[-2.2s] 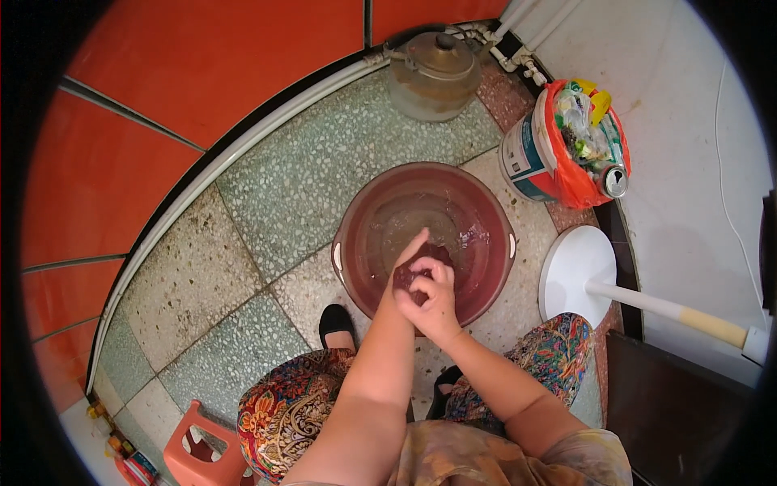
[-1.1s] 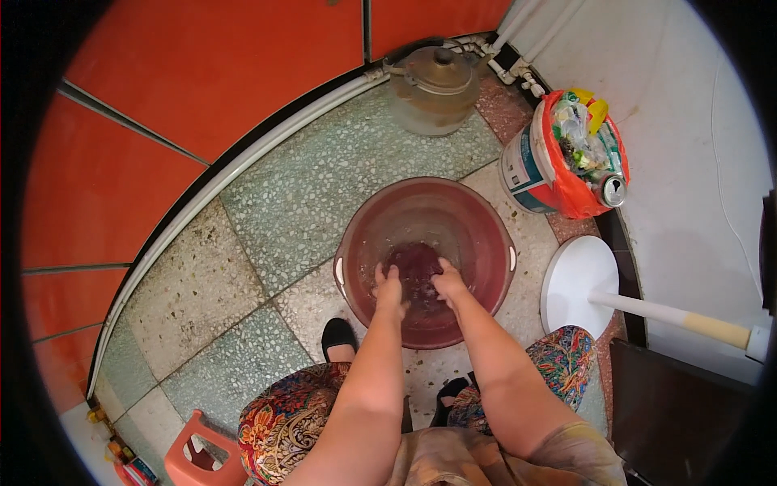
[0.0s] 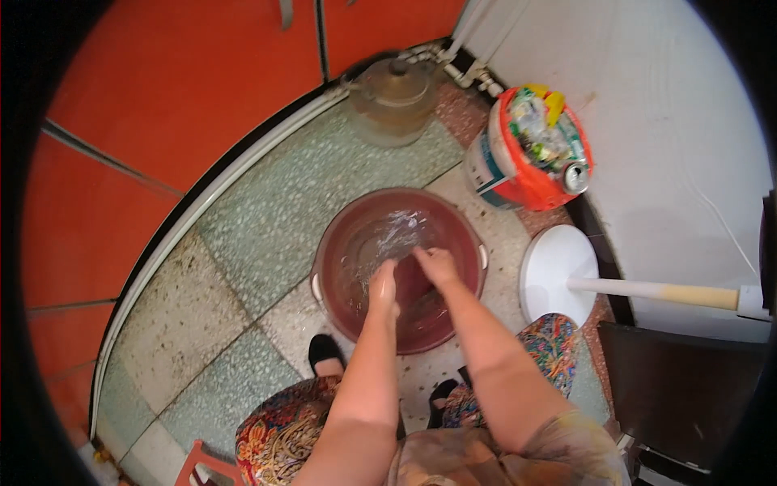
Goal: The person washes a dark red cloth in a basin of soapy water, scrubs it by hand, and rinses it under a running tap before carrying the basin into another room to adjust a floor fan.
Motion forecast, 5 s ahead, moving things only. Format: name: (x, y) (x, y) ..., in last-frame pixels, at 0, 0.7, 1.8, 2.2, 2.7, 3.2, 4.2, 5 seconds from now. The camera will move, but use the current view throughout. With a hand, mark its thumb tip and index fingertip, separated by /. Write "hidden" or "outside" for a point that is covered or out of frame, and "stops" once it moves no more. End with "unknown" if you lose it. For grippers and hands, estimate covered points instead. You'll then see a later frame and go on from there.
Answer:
dark red cloth: (410, 279) (380, 296) (397, 271) (386, 298) (404, 274) (402, 271) (399, 272) (407, 277)
left hand: (381, 264)/(385, 265) (371, 254)/(385, 266) (369, 271)/(367, 271) (379, 267)/(393, 264) (392, 254)/(399, 252) (364, 270)/(359, 254) (374, 254)/(366, 243) (405, 258)/(407, 254)
right hand: (414, 248)/(419, 254) (371, 344)/(383, 337) (410, 279)/(414, 266) (372, 332)/(386, 326) (407, 246)/(407, 253) (441, 276)/(444, 264) (448, 300)/(449, 292) (412, 303)/(427, 245)

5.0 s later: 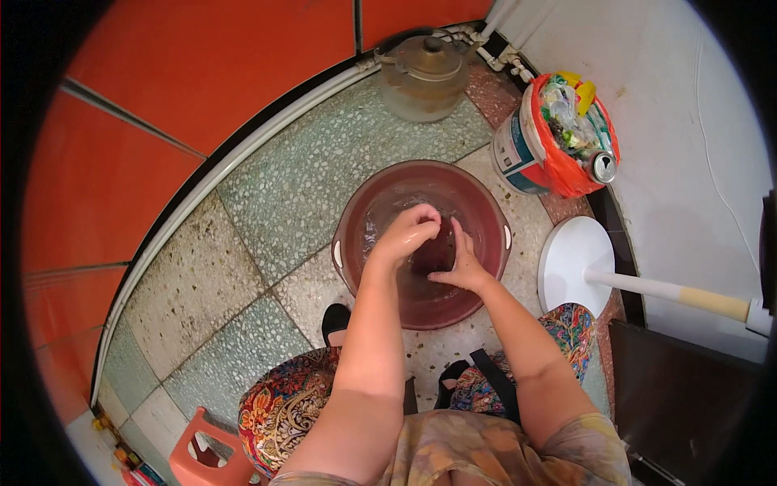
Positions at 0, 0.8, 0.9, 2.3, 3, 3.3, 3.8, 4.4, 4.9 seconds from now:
dark red cloth: (433, 250) (453, 239) (452, 238) (427, 236) (451, 246) (441, 253) (459, 241) (461, 242) (449, 257)
left hand: (432, 230)/(435, 227) (430, 229)/(444, 224) (430, 227)/(445, 222) (431, 231)/(441, 229) (467, 255)/(462, 259) (455, 274)/(435, 262) (462, 247)/(465, 255) (472, 251)/(472, 256) (470, 265)/(443, 251)
right hand: (434, 278)/(454, 221) (470, 217)/(457, 207) (470, 214)/(455, 206) (463, 258)/(461, 250) (456, 213)/(454, 205) (435, 239)/(444, 225) (470, 206)/(455, 207) (453, 199)/(444, 195) (440, 221)/(438, 224)

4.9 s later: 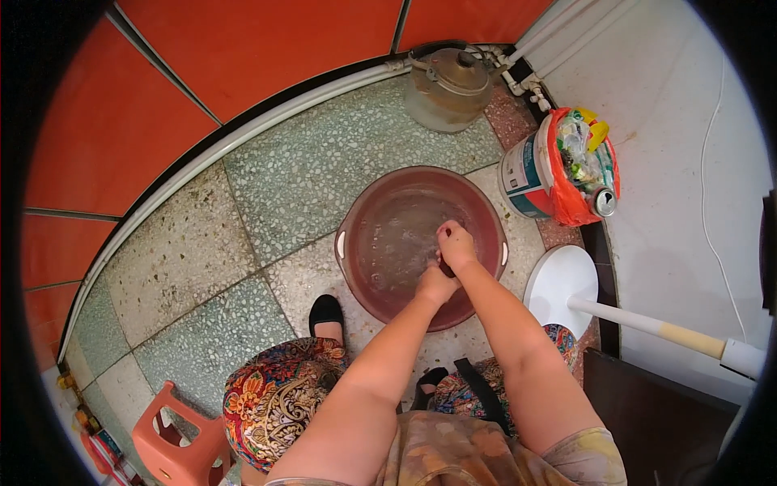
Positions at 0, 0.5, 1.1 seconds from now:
dark red cloth: (446, 265) (451, 261) (464, 257)
left hand: (465, 275)/(440, 258) (462, 272)/(454, 274) (458, 294)/(461, 246)
right hand: (443, 228)/(440, 231) (475, 259)/(458, 235) (488, 250)/(488, 240)

